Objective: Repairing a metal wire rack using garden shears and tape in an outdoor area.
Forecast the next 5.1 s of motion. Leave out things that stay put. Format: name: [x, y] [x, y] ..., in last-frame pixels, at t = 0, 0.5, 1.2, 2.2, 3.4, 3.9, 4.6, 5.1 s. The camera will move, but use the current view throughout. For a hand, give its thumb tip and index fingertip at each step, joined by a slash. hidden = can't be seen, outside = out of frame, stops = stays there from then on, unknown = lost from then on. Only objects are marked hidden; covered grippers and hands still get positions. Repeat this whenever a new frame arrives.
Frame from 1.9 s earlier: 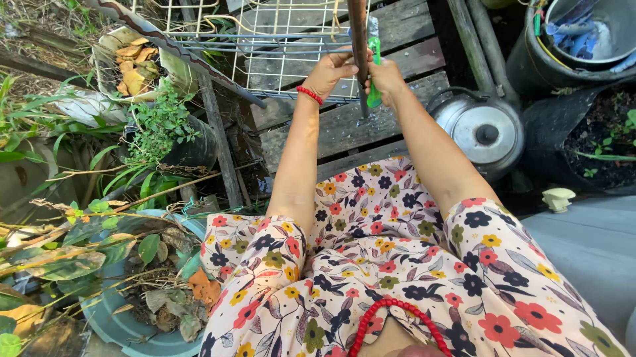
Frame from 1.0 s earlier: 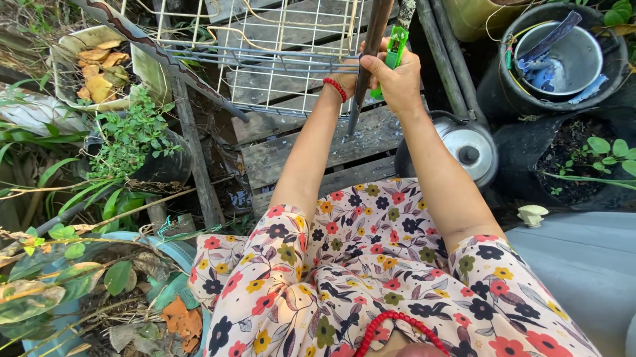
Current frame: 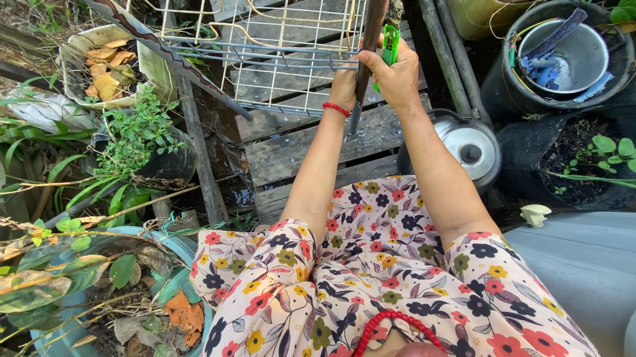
green utility knife: [391, 43] [387, 44] [388, 42] [388, 42] [380, 34] [372, 19] outside outside
metal wire rack: [273, 48] [273, 51] [273, 49] [262, 46] [273, 54] [275, 31] outside outside
blue plastic strip: hidden hidden hidden hidden [345, 101] [348, 111] [358, 135] hidden
left hand: [360, 54]/[371, 55] [350, 52]/[359, 46] [353, 56]/[367, 53] [308, 79]/[327, 91] [374, 101]/[368, 123] [373, 136]/[365, 151] [361, 136]/[358, 127] [510, 62]/[519, 18]

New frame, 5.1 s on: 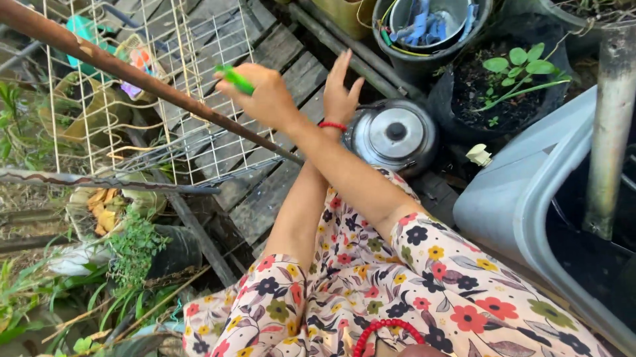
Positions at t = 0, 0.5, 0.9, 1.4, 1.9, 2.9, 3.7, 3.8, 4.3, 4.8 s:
green utility knife: [237, 80] [298, 104] [312, 109] [313, 100] [313, 91] [308, 85] [330, 101] [327, 109] [354, 136] [355, 136]
metal wire rack: [149, 99] [149, 99] [189, 130] [191, 126] [203, 130] [229, 116] [232, 134] [232, 137] [263, 144] [259, 154]
left hand: [363, 80]/[348, 53] [281, 142]/[261, 138] [288, 134]/[278, 131] [292, 129]/[282, 135] [169, 147]/[169, 148] [170, 157]/[157, 152] [184, 173]/[172, 171] [185, 180]/[174, 179] [237, 197]/[239, 205] [310, 206]/[306, 207]
right hand: [220, 87]/[219, 76] [279, 79]/[280, 84] [285, 81]/[286, 86] [287, 83]/[290, 86] [295, 87]/[293, 93] [292, 88]/[290, 80] [315, 100]/[309, 98] [312, 106]/[302, 101] [339, 133]/[337, 130] [345, 132]/[341, 130]

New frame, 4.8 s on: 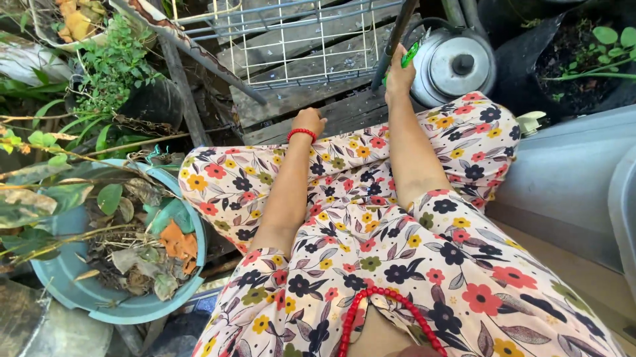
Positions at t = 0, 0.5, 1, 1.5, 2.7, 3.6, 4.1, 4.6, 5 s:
green utility knife: [409, 55] [403, 42] [402, 57] [389, 65] [389, 71] [389, 69] [391, 59] [395, 64] [379, 75]
metal wire rack: [288, 35] [268, 26] [263, 18] [259, 21] [243, 0] [246, 2] [242, 4] [239, 3] [235, 3]
left hand: [327, 119]/[321, 119] [335, 89]/[334, 87] [340, 106]/[340, 104] [347, 103]/[346, 101] [375, 55]/[376, 42] [378, 57]/[371, 59] stops
right hand: [400, 45]/[396, 41] [392, 35]/[383, 41] [392, 51]/[388, 53] [367, 56]/[386, 54] [383, 63]/[380, 62] [370, 64]/[370, 65] [375, 60]/[385, 45] [378, 70]/[392, 52] [362, 82]/[372, 80]

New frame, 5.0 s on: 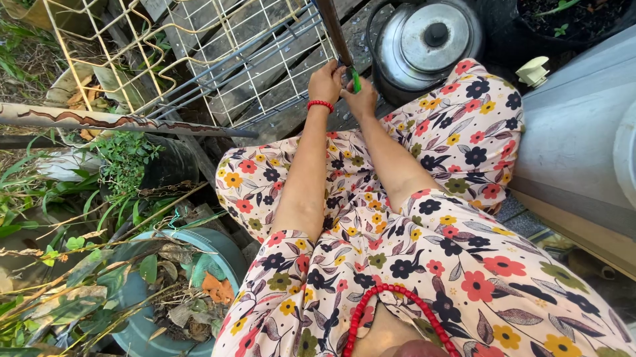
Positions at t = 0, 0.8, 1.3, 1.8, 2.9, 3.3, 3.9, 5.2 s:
green utility knife: [356, 80] [360, 71] [357, 71] [344, 81] [343, 87] [343, 82] [329, 75] [347, 69]
metal wire rack: [207, 61] [187, 65] [174, 72] [175, 74] [171, 77] [173, 76] [181, 79] [192, 73]
left hand: [343, 65]/[338, 72] [352, 69]/[326, 43] [318, 52]/[320, 74] [320, 53]/[317, 76] [319, 54]/[318, 75] [329, 85]/[313, 78] [321, 98]/[320, 84] [329, 91]/[331, 76]
right hand: [341, 91]/[351, 87] [351, 70]/[348, 67] [347, 72]/[349, 68] [329, 82]/[328, 85] [329, 86]/[325, 83] [329, 78]/[325, 78] [319, 77]/[321, 78] [335, 59]/[332, 75]

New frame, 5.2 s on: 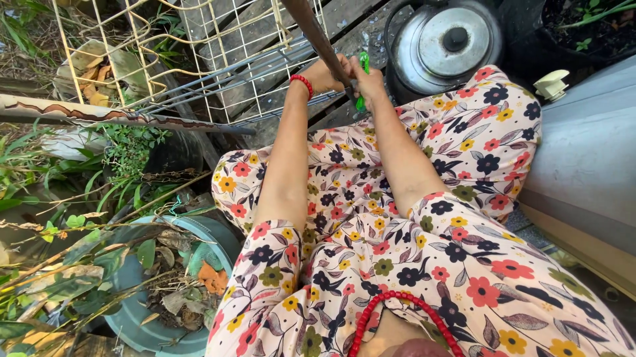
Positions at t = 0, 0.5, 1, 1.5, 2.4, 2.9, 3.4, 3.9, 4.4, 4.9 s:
green utility knife: [364, 67] [350, 34] [347, 33] [351, 30] [354, 33] [349, 30] [341, 39] [349, 85] [340, 83] [341, 81]
metal wire rack: [209, 60] [182, 65] [178, 80] [182, 80] [191, 73] [201, 81] [199, 112] [204, 103] [201, 99] [199, 95]
blue plastic strip: hidden hidden [329, 64] [337, 64] [335, 65] [339, 77] [329, 78] [325, 77] [327, 83] [331, 84]
left hand: [345, 88]/[348, 73] [354, 83]/[348, 62] [342, 80]/[329, 76] [342, 70]/[338, 59] [340, 58]/[345, 72] [337, 72]/[349, 85] [327, 79]/[335, 88] [334, 82]/[330, 83] [327, 83]/[324, 83] [331, 84]/[327, 89]
right hand: [353, 57]/[349, 72] [322, 62]/[326, 51] [322, 53]/[326, 44] [326, 49]/[327, 39] [328, 48]/[329, 41] [324, 45]/[326, 36] [321, 52]/[327, 42] [352, 94]/[361, 89] [346, 89]/[353, 89] [348, 87]/[353, 86]

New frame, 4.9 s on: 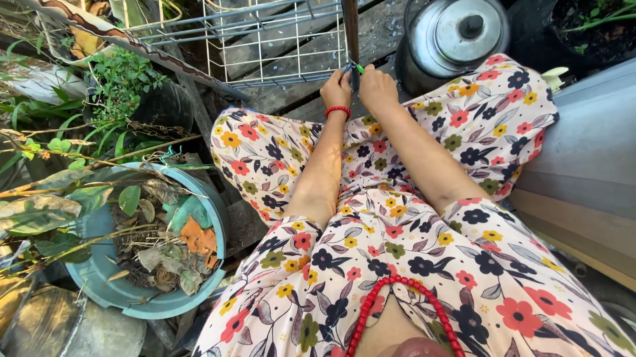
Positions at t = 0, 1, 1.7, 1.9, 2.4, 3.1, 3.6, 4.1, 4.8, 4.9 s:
green utility knife: [359, 68] [358, 74] [362, 94] [365, 90] [371, 79] [382, 60] [376, 64] [375, 62] [368, 73] [364, 72]
metal wire rack: [248, 32] [266, 30] [253, 7] [253, 7] [253, 7] [232, 23] [229, 22] [228, 26] [242, 31] [240, 32]
blue plastic strip: [348, 70] [343, 74] [327, 88] hidden hidden hidden hidden hidden hidden hidden
left hand: [348, 70]/[343, 75] [343, 76]/[341, 80] [329, 84]/[327, 87] [355, 85]/[347, 84] unknown
right hand: [365, 75]/[370, 75] [361, 78]/[368, 79] [365, 96]/[366, 100] [361, 109]/[364, 110] [369, 93]/[370, 92] [376, 73]/[382, 77] [359, 59]/[360, 68] [368, 60]/[378, 67] [371, 76]/[378, 76] [374, 74]/[377, 75]

